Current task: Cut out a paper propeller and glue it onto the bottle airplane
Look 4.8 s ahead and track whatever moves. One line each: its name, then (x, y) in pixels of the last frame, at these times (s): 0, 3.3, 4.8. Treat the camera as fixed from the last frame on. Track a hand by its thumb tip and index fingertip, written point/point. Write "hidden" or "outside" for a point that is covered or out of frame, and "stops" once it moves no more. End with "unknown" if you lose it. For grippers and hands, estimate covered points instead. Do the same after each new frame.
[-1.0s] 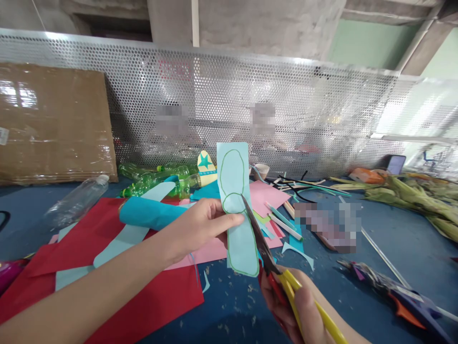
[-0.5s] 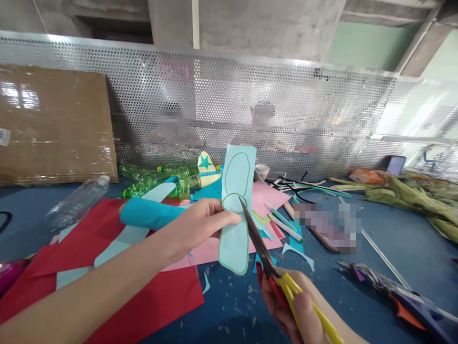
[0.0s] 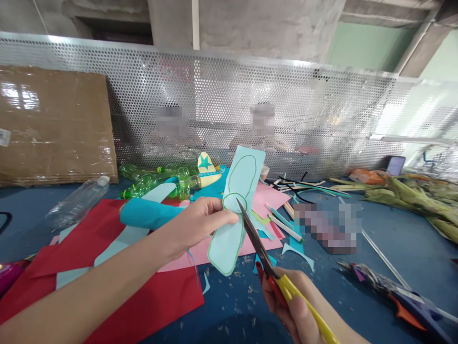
light blue paper with propeller outline: (235, 206) (243, 224) (243, 226)
yellow and red handled scissors: (271, 273) (284, 263) hidden
left hand: (243, 218)/(235, 228) (258, 217)/(255, 237) (256, 217)/(254, 239)
right hand: (287, 292)/(281, 316) (294, 280)/(261, 295) unknown

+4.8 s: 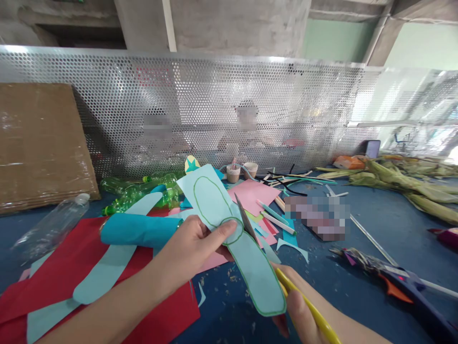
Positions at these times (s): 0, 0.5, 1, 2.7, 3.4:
light blue paper with propeller outline: (230, 232) (229, 232) (227, 231) (223, 228) (220, 222)
left hand: (242, 221)/(243, 244) (241, 222)/(248, 239) (238, 219)/(239, 241) (234, 217)/(230, 237) (231, 203)/(229, 232)

